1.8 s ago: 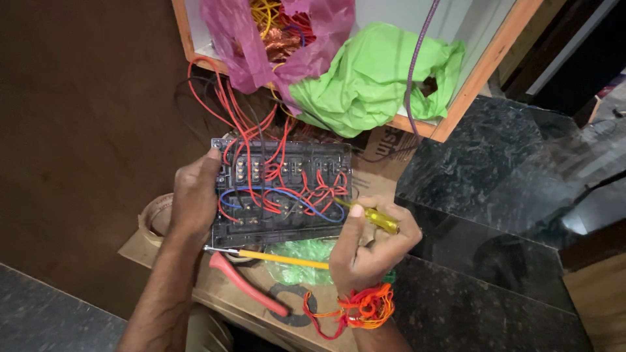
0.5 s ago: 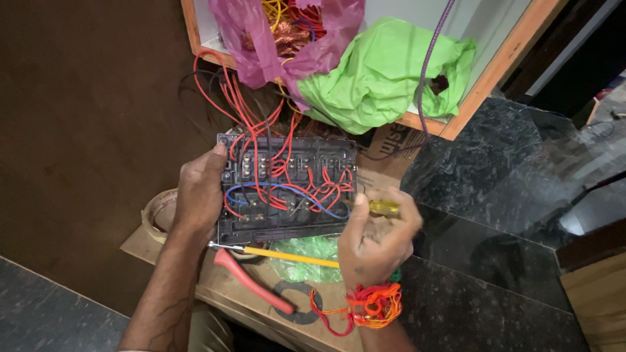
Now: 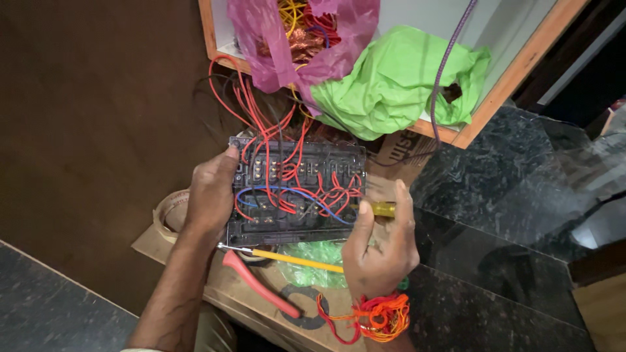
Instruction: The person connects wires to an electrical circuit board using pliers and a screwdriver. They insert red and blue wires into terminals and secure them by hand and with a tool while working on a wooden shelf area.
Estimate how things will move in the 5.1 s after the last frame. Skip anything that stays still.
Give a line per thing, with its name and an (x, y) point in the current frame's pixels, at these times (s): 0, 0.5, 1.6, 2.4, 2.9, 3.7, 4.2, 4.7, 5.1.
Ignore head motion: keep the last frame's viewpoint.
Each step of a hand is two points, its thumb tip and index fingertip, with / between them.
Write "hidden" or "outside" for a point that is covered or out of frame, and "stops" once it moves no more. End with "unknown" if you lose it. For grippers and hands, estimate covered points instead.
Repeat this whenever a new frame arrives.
small yellow tester screwdriver: (378, 208) (373, 206) (373, 208) (365, 181) (358, 162) (366, 168) (359, 174) (365, 180) (365, 179)
left hand: (233, 151)/(256, 155) (230, 151)/(253, 156) (231, 150)/(254, 154) (230, 148)/(254, 155) (230, 148)/(254, 153) (229, 146)/(245, 146) (230, 147)/(250, 149) (241, 144)/(260, 146) (241, 146)/(258, 142)
right hand: (370, 203)/(403, 181) (370, 208)/(400, 177) (369, 203)/(389, 189) (358, 182)/(368, 148) (343, 179)/(342, 157) (351, 174)/(358, 138) (354, 174)/(371, 146) (362, 177)/(377, 153) (361, 179)/(374, 154)

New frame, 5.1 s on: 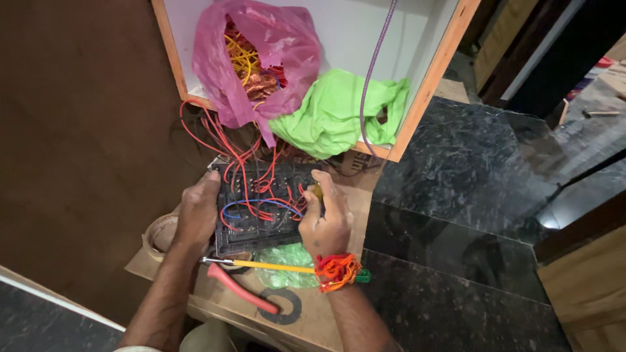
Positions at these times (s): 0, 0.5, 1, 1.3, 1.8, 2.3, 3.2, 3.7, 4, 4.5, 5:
small yellow tester screwdriver: (314, 193) (315, 195) (314, 197) (313, 196) (311, 198) (316, 202) (333, 204) (332, 207) (335, 207) (324, 214) (315, 212)
left hand: (216, 176)/(231, 171) (215, 177)/(231, 175) (216, 178)/(233, 177) (216, 178)/(233, 175) (214, 182)/(230, 183) stops
right hand: (312, 193)/(317, 173) (311, 195)/(317, 176) (310, 196)/(317, 177) (311, 196)/(316, 177) (310, 198)/(316, 179) (307, 199)/(319, 184) (325, 197)/(350, 183) (321, 197)/(346, 181) (327, 202)/(354, 179) (315, 211)/(341, 195) (305, 212)/(331, 195)

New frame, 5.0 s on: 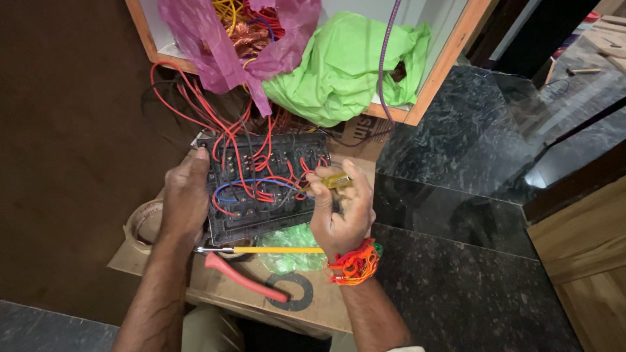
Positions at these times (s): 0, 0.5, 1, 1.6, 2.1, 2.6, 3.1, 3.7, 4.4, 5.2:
small yellow tester screwdriver: (330, 183) (326, 183) (321, 181) (320, 180) (320, 183) (320, 181) (333, 185) (301, 187) (304, 187) (299, 192)
right hand: (317, 183)/(348, 161) (306, 183)/(345, 159) (307, 184)/(335, 161) (311, 179)/(335, 159) (308, 178)/(335, 161) (307, 183)/(337, 153) (315, 187)/(358, 163) (292, 193)/(315, 165) (292, 192)/(315, 164) (280, 199)/(306, 177)

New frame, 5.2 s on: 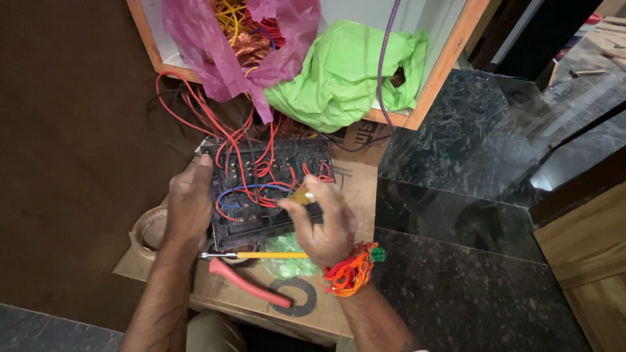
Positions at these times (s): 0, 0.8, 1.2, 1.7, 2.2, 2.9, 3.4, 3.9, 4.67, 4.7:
small yellow tester screwdriver: (300, 198) (326, 189) (325, 188) (321, 192) (319, 193) (312, 193) (320, 191) stops
right hand: (281, 204)/(307, 183) (315, 192)/(344, 169) (318, 194)/(342, 170) (314, 197)/(338, 174) (306, 191)/(332, 171) (306, 189)/(321, 173) (310, 187)/(324, 172) (303, 190)/(323, 170) (303, 194)/(333, 174) (303, 193)/(334, 173)

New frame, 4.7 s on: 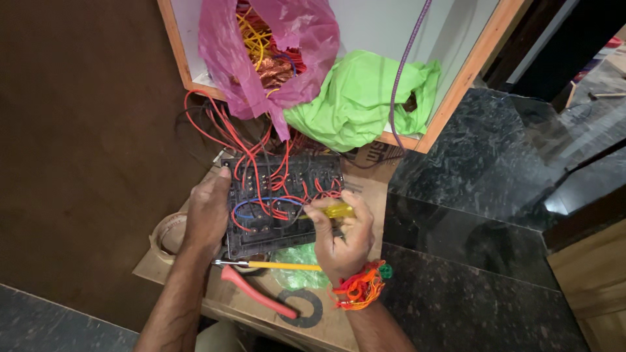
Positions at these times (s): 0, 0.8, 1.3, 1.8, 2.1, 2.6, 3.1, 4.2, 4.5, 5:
small yellow tester screwdriver: (332, 212) (316, 215) (319, 211) (331, 212) (330, 212) (324, 210) (324, 213) (321, 213) (321, 212) (347, 201)
right hand: (315, 211)/(346, 194) (304, 216)/(330, 197) (311, 211)/(333, 184) (318, 211)/(355, 193) (314, 211)/(348, 188) (313, 210)/(343, 191) (308, 208)/(336, 191) (305, 211)/(326, 195) (308, 210)/(334, 192) (334, 199)/(359, 189)

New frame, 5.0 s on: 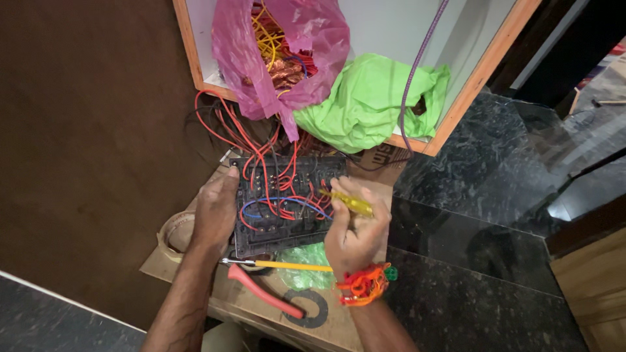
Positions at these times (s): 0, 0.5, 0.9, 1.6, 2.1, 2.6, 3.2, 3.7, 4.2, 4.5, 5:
small yellow tester screwdriver: (351, 202) (352, 192) (357, 181) (331, 166) (327, 178) (327, 177) (338, 181) (320, 177) (315, 173) (322, 174) (364, 198)
right hand: (338, 200)/(363, 190) (340, 189)/(368, 174) (350, 180)/(386, 168) (312, 168)/(343, 141) (314, 174)/(347, 153) (327, 180)/(352, 153) (323, 177)/(356, 163) (307, 174)/(339, 157) (306, 172)/(333, 150) (311, 171)/(339, 151) (361, 190)/(402, 174)

